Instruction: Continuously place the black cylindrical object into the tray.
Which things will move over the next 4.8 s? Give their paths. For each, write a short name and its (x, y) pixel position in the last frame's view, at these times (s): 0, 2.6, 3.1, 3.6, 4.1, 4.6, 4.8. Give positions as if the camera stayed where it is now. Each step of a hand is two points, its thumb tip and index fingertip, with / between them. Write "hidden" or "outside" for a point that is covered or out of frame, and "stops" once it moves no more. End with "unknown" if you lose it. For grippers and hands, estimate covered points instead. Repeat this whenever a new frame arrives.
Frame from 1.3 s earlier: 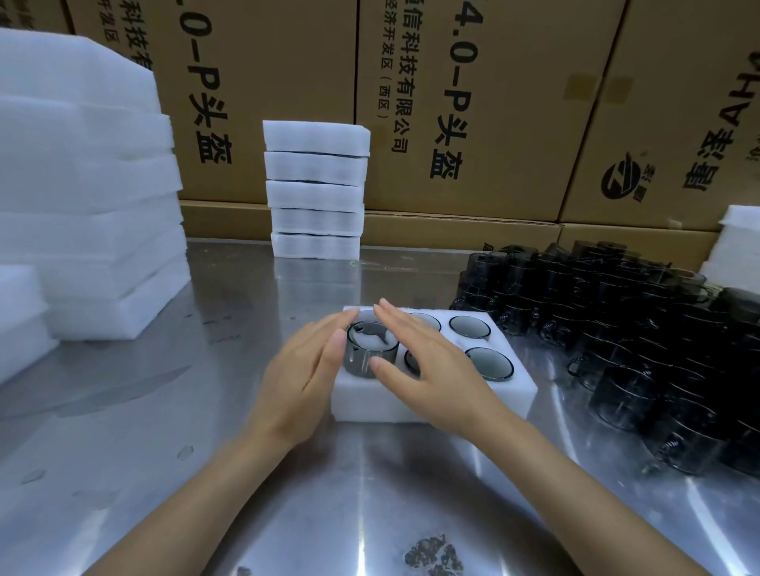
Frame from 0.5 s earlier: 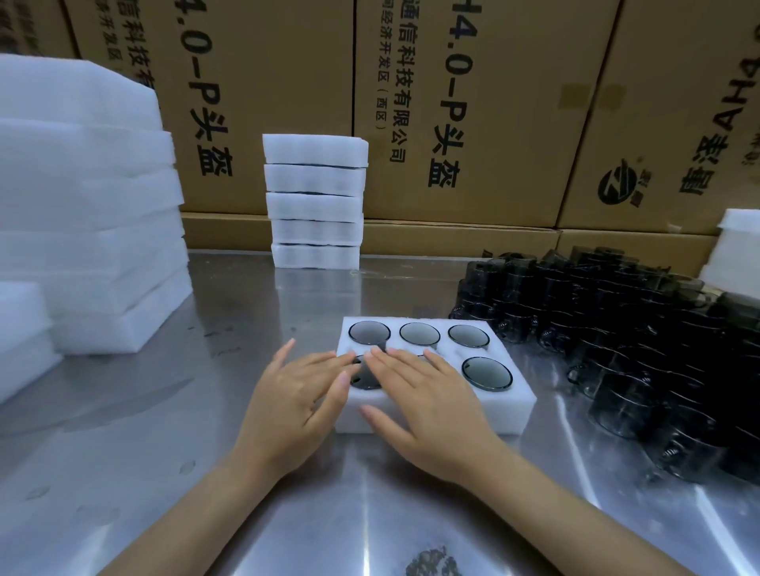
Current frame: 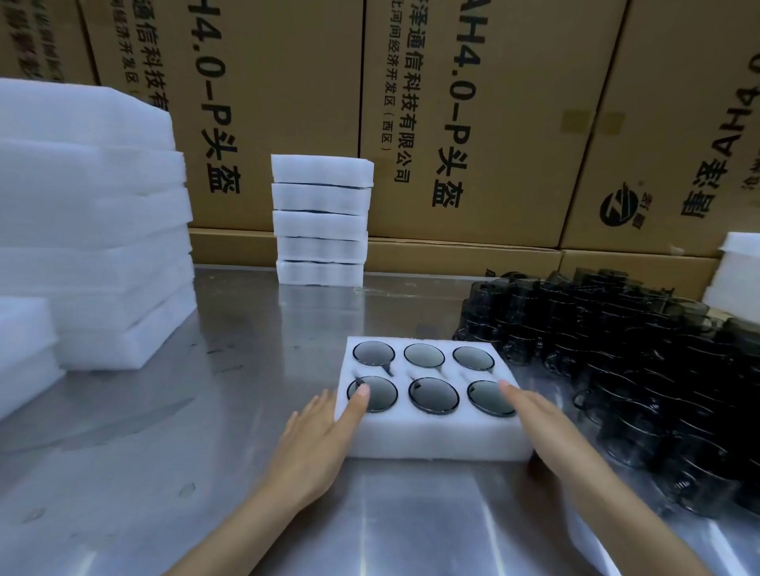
white foam tray: (432, 401) (323, 141) stops
white foam tray: (21, 329) (21, 329) (21, 329) (21, 329) (21, 329) (21, 329) outside

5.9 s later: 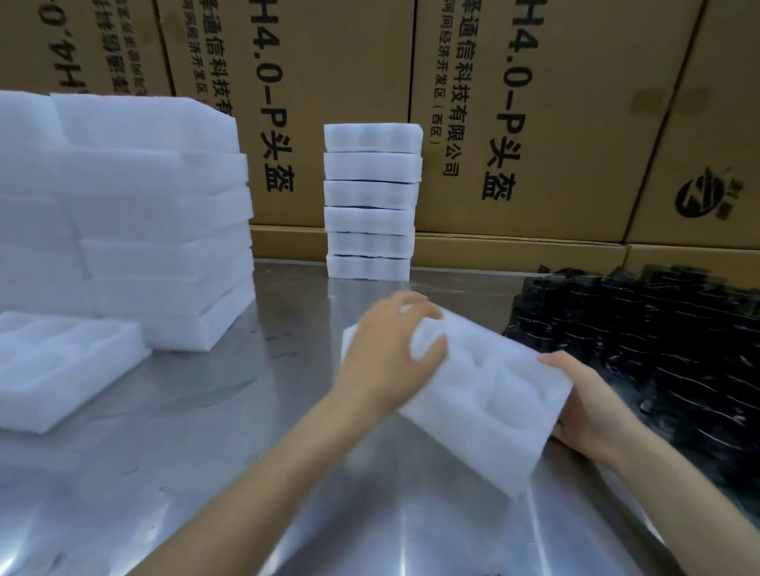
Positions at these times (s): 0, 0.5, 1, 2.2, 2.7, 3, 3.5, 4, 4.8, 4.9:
white foam tray: (463, 392) (490, 410) (490, 413) (486, 421) stops
smoky black glass mug: hidden hidden hidden (475, 312) (432, 336) (426, 347) (427, 352) (427, 364) stops
left hand: (443, 334)/(441, 313) (406, 351)/(407, 363) (402, 349)/(396, 355) (394, 350)/(397, 359) (395, 352)/(409, 355) (394, 348)/(411, 349) (392, 346)/(410, 344) (398, 346)/(420, 315) (397, 366)/(417, 353) (397, 366)/(409, 347)
right hand: (531, 360)/(515, 371) (537, 356)/(532, 351) (534, 347)/(539, 326) (475, 310)/(500, 324) (419, 329)/(427, 300) (410, 343)/(420, 319) (410, 352)/(416, 321) (457, 355)/(434, 321) (448, 349)/(429, 344) (486, 323)/(471, 312)

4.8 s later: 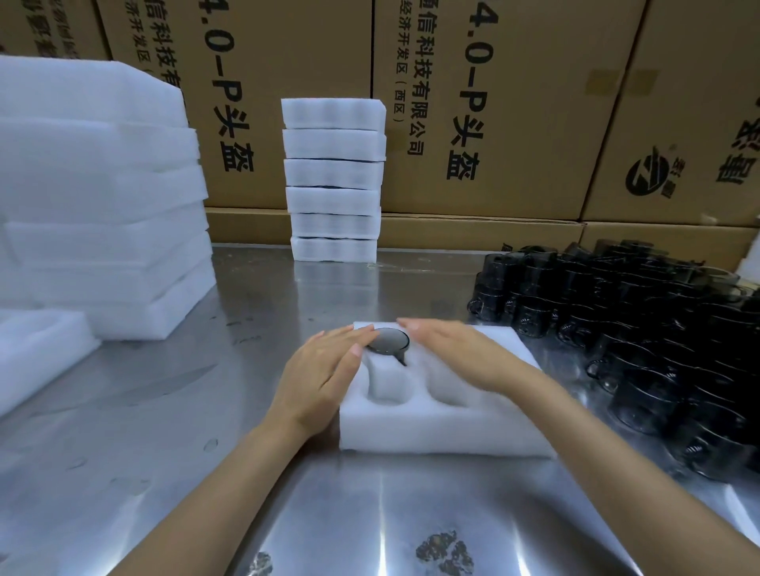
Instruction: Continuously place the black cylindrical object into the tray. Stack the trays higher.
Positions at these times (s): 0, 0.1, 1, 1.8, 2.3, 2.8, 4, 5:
smoky black glass mug: hidden hidden (495, 283) (439, 334) (441, 344) (432, 347) stops
smoky black glass mug: hidden hidden hidden hidden hidden hidden (598, 330) (487, 337)
left hand: (358, 343)/(379, 330) (358, 343)/(371, 324) (357, 350)/(372, 331) (357, 352)/(372, 331) (419, 347)/(427, 312) (439, 377)/(445, 336) (408, 370)/(416, 335) (409, 358)/(413, 329)
right hand: (409, 325)/(391, 322) (446, 299)/(432, 289) (499, 275)/(498, 286) (438, 334)/(439, 344) (452, 327)/(432, 303) (434, 353)/(423, 324) (599, 323)/(592, 330) (476, 328)/(489, 341)

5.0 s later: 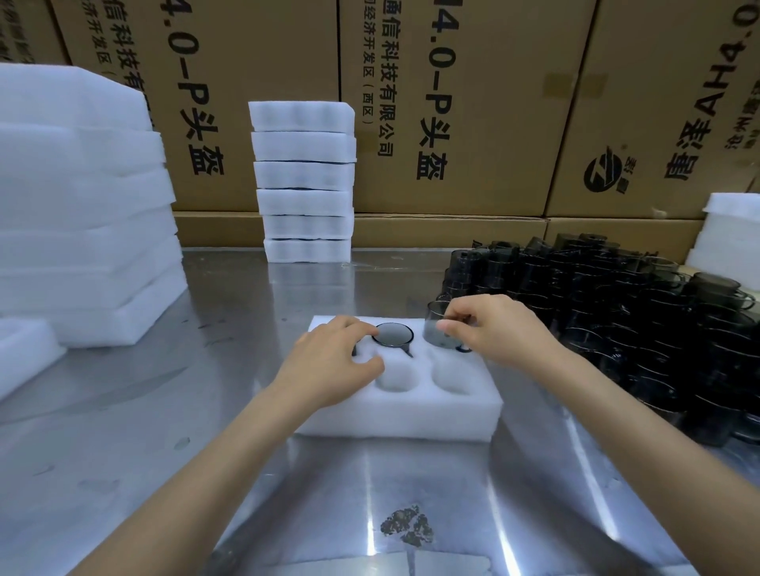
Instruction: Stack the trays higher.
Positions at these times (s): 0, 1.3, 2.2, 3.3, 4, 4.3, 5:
smoky black glass mug: (568, 345) (568, 345) (539, 355) (446, 361) (446, 370) stops
smoky black glass mug: (590, 378) (590, 378) (590, 378) (590, 378) (590, 378) (590, 378) (534, 379)
left hand: (376, 350)/(381, 322) (431, 353)/(444, 326) (414, 317)/(422, 305) (414, 320)/(423, 329) (416, 394)/(435, 381) (422, 400)/(436, 387) (411, 392)/(422, 375)
right hand: (438, 319)/(451, 331) (455, 339)/(435, 321) (530, 346)/(533, 340) (428, 326)/(461, 342) (452, 383)/(431, 347) (451, 393)/(429, 347) (516, 379)/(517, 364)

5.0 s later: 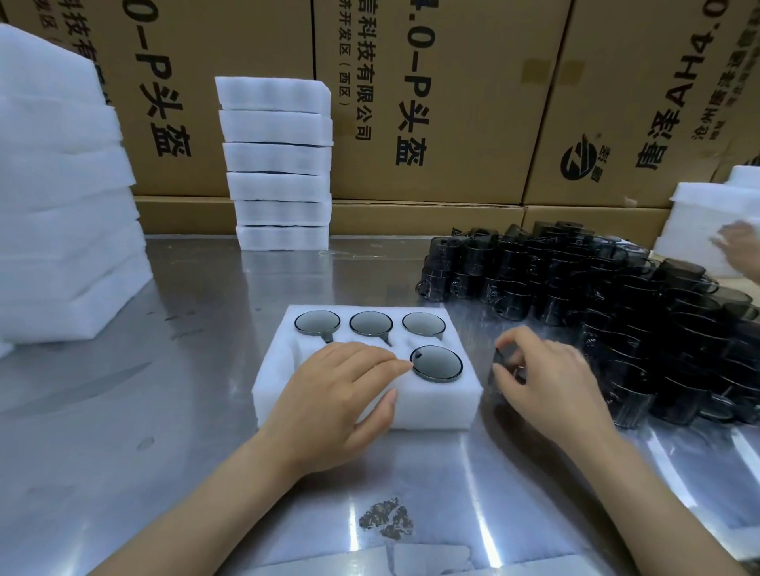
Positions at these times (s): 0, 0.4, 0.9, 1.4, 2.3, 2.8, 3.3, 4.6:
smoky black glass mug: (513, 366) (507, 371) (380, 339) (355, 351) (354, 360) (354, 361) (346, 352) (346, 352)
left hand: (390, 383)/(402, 364) (363, 348)/(379, 339) (330, 325)/(350, 311) (326, 331)/(349, 326) (311, 330)/(342, 324) (333, 369)/(358, 367) (288, 322)/(312, 310) (254, 309)/(279, 298)
right hand: (495, 366)/(496, 351) (477, 370)/(500, 339) (385, 362)/(365, 298) (372, 364)/(354, 313) (375, 366)/(359, 310) (362, 388)/(349, 342) (487, 289)/(480, 264) (402, 239)/(420, 268)

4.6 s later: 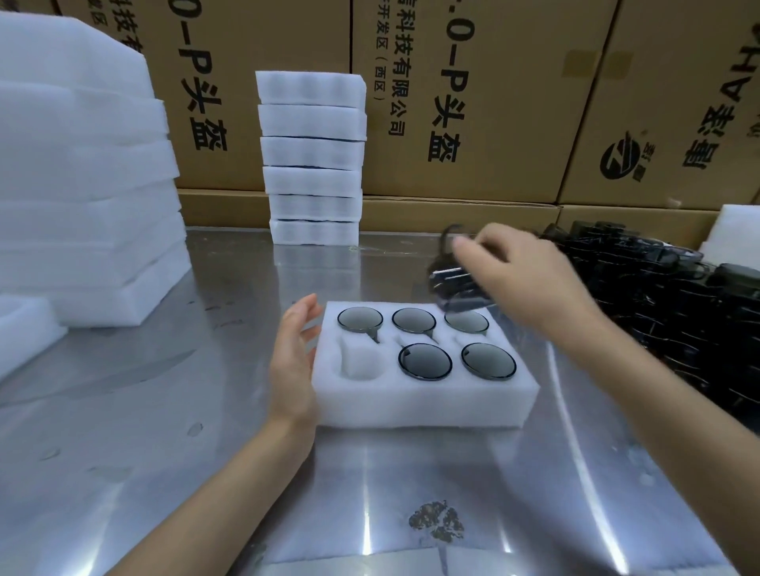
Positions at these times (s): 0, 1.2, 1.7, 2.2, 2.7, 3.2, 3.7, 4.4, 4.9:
white foam tray: (422, 365) (422, 355) (422, 355) (422, 355) (422, 355) (422, 355) (399, 300) (381, 251) (404, 243)
smoky black glass mug: (360, 319) (360, 319) (360, 319) (360, 319) (360, 319) (360, 319) (345, 267) (345, 235) (374, 226)
smoky black glass mug: (413, 321) (413, 321) (413, 321) (413, 321) (413, 321) (413, 321) (397, 260) (376, 231) (400, 227)
smoky black glass mug: (467, 322) (467, 322) (467, 322) (467, 322) (467, 322) (467, 322) (450, 259) (408, 233) (430, 229)
smoky black glass mug: (488, 361) (488, 361) (488, 361) (488, 361) (488, 361) (488, 361) (462, 289) (412, 233) (433, 231)
smoky black glass mug: (424, 362) (424, 362) (424, 362) (424, 362) (424, 362) (424, 362) (399, 286) (376, 230) (398, 226)
smoky black glass mug: (458, 278) (362, 349) (365, 340) (362, 352) (358, 357) (361, 353) (339, 311) (346, 250) (376, 234)
left hand: (302, 303)/(326, 292) (328, 330)/(339, 296) (348, 338)/(358, 289) (338, 371)/(364, 339) (339, 371)/(361, 345) (316, 350)/(300, 328) (327, 315)/(339, 309) (337, 255)/(339, 253) (323, 240)/(327, 253)
right hand: (459, 236)/(472, 267) (355, 381)/(359, 308) (367, 381)/(371, 300) (360, 394)/(364, 335) (353, 400)/(366, 344) (504, 320)/(518, 298) (465, 327)/(462, 292) (408, 251)/(412, 266) (434, 232)/(448, 262)

